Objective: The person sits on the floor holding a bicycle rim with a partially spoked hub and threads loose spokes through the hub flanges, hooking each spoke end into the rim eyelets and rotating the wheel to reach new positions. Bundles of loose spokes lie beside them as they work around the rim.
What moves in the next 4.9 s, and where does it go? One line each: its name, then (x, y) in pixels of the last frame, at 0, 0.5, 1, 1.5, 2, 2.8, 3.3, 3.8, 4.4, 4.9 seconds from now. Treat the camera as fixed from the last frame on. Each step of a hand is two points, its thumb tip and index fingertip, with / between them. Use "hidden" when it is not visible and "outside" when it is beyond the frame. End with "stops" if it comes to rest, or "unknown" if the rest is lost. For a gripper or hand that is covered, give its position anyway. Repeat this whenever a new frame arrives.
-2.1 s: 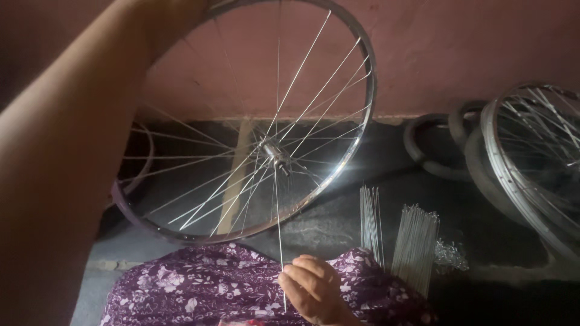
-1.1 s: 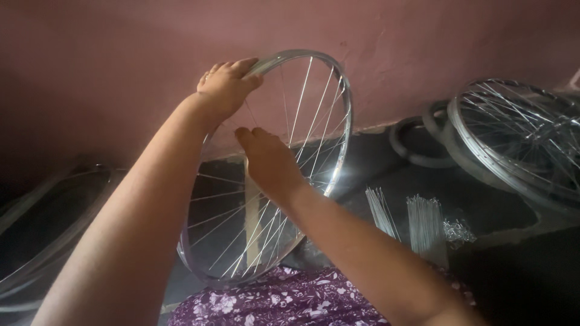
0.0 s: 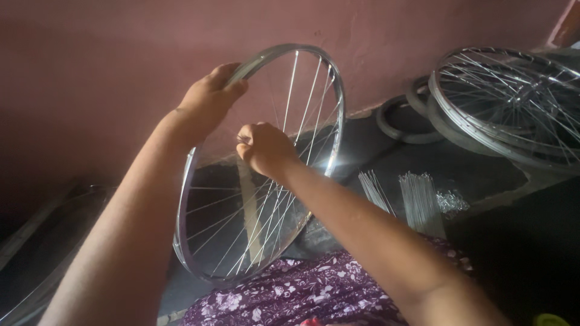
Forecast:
partially spoked silver bicycle wheel: (261, 164) (259, 161) (265, 156) (271, 154) (267, 156) (269, 155) (272, 152) (263, 157) (267, 163) (287, 169)
left hand: (243, 83)/(237, 65) (229, 91)/(224, 74) (238, 89)/(233, 71) (246, 103)/(250, 82) (236, 92)/(234, 77) (238, 92)/(243, 79) (213, 77)/(232, 85) (218, 89)/(231, 87) (221, 99)/(240, 104) (264, 103)/(271, 105)
right hand: (240, 144)/(242, 139) (222, 127)/(222, 131) (217, 125)/(220, 126) (218, 130)/(241, 129) (210, 134)/(244, 138) (213, 132)/(235, 125) (212, 133)/(227, 127) (261, 98)/(257, 90) (255, 112)/(243, 97) (280, 112)/(287, 102)

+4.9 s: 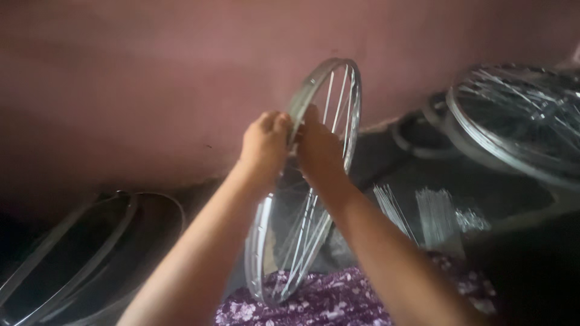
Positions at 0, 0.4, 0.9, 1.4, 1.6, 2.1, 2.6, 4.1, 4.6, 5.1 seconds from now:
partially spoked silver bicycle wheel: (303, 181) (306, 189) (311, 185) (287, 179) (282, 173) (272, 175) (269, 179) (277, 177) (282, 186) (269, 179)
left hand: (283, 116)/(288, 118) (290, 123)/(293, 127) (297, 129)/(301, 138) (250, 133)/(258, 139) (245, 160)/(242, 145) (222, 192)/(217, 170) (229, 142)/(221, 116) (210, 221)/(196, 205) (254, 161)/(233, 117) (248, 131)/(263, 132)
right hand: (297, 125)/(304, 116) (296, 128)/(308, 122) (301, 132)/(310, 131) (330, 163)/(327, 150) (337, 180)/(334, 173) (330, 193)/(325, 188) (332, 166)/(344, 158) (308, 148)/(304, 148) (290, 170)/(287, 170) (292, 170)/(287, 162)

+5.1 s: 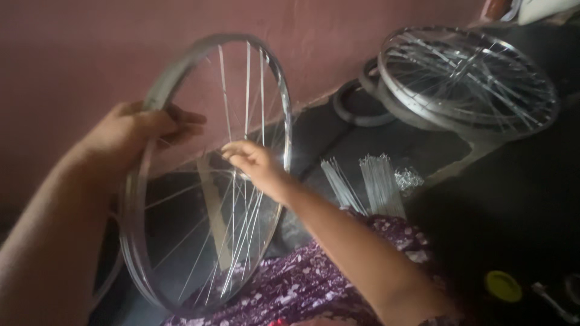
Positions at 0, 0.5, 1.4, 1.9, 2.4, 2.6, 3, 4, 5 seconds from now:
partially spoked silver bicycle wheel: (208, 174) (181, 171) (195, 180) (234, 171) (235, 175) (249, 164) (257, 168) (261, 171) (260, 172)
small metal spoke nipple: hidden hidden hidden hidden hidden hidden (313, 290) (341, 250) hidden
left hand: (171, 125)/(192, 123) (124, 119)/(145, 118) (139, 142)/(150, 137) (241, 189)/(241, 176) (248, 187)/(245, 174) (272, 160)/(265, 153) (265, 185)/(282, 175) (273, 174)/(282, 171) (271, 174)/(279, 167)
right hand: (237, 158)/(230, 150) (402, 189)/(402, 186) (411, 183)/(409, 180) (360, 260)/(352, 259) (360, 289)/(359, 288) (331, 273)/(331, 271) (314, 287)/(311, 284) (341, 254)/(337, 248) (273, 174)/(268, 170)

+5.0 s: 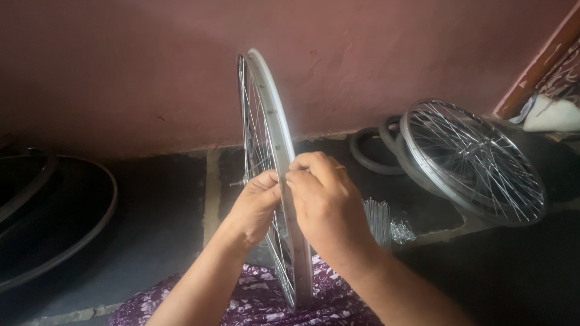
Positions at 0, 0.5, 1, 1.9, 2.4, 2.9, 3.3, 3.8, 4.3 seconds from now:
partially spoked silver bicycle wheel: (274, 178) (268, 178) (268, 177) (268, 175) (265, 175) (258, 173) (250, 168) (211, 158) (217, 163)
left hand: (283, 183)/(291, 180) (274, 181)/(285, 178) (274, 182)/(287, 179) (280, 187)/(291, 190) (277, 193)/(288, 198) (268, 196)/(282, 193) (235, 182)/(255, 166) (147, 202)/(155, 157) (144, 216)/(155, 170)
right hand: (294, 182)/(291, 177) (283, 185)/(281, 178) (282, 191)/(280, 182) (278, 287)/(302, 255) (275, 292)/(298, 261) (268, 296)/(292, 262) (241, 289)/(270, 241) (261, 205)/(266, 185) (279, 163)/(281, 168)

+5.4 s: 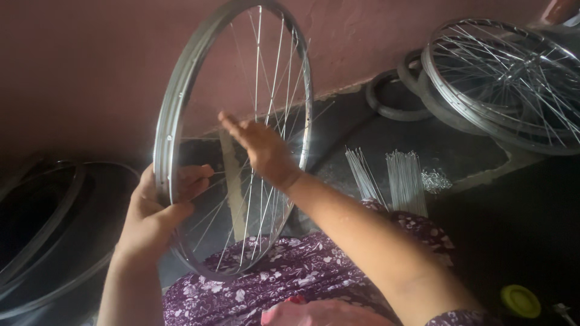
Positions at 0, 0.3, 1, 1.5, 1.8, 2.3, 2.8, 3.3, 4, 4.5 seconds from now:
partially spoked silver bicycle wheel: (234, 140) (236, 141) (242, 142) (245, 145) (235, 138) (208, 139) (205, 141) (228, 141) (284, 142) (289, 143)
small metal spoke nipple: hidden hidden hidden hidden hidden hidden hidden hidden (317, 286) (339, 269)
left hand: (187, 209)/(185, 161) (192, 207)/(191, 167) (205, 231)/(198, 196) (234, 199)/(202, 161) (214, 203)/(222, 164) (188, 242)/(188, 213) (171, 229)/(172, 198) (211, 228)/(212, 194) (298, 199)/(316, 193) (313, 186)/(321, 190)
right hand: (249, 132)/(233, 121) (243, 149)/(214, 130) (250, 129)/(246, 128) (245, 147)/(239, 151) (255, 159)/(248, 153) (410, 184)/(415, 180) (443, 195)/(449, 194) (428, 174)/(430, 171) (319, 288)/(321, 281) (324, 288)/(327, 281)

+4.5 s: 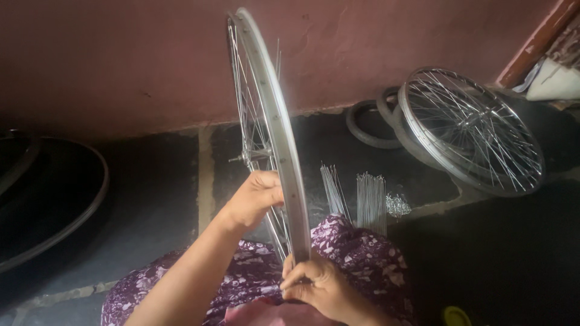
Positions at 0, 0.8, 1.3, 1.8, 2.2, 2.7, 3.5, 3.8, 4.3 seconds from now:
partially spoked silver bicycle wheel: (269, 149) (255, 151) (269, 151) (265, 150) (265, 148) (263, 150) (254, 149) (249, 148) (257, 144)
small metal spoke nipple: (300, 279) (337, 254) (342, 230) (308, 221) hidden hidden hidden hidden hidden
left hand: (286, 195)/(293, 200) (282, 199)/(288, 202) (298, 202)/(303, 206) (288, 208)/(293, 212) (291, 207)/(299, 206) (292, 205)/(300, 206) (285, 210)/(298, 210) stops
right hand: (282, 298)/(286, 291) (340, 254)/(340, 247) (344, 235)/(347, 226) (313, 226)/(319, 218) (300, 216)/(305, 209) (298, 215)/(301, 207) (297, 230)/(292, 212) (297, 241)/(294, 219) (281, 261)/(312, 228)

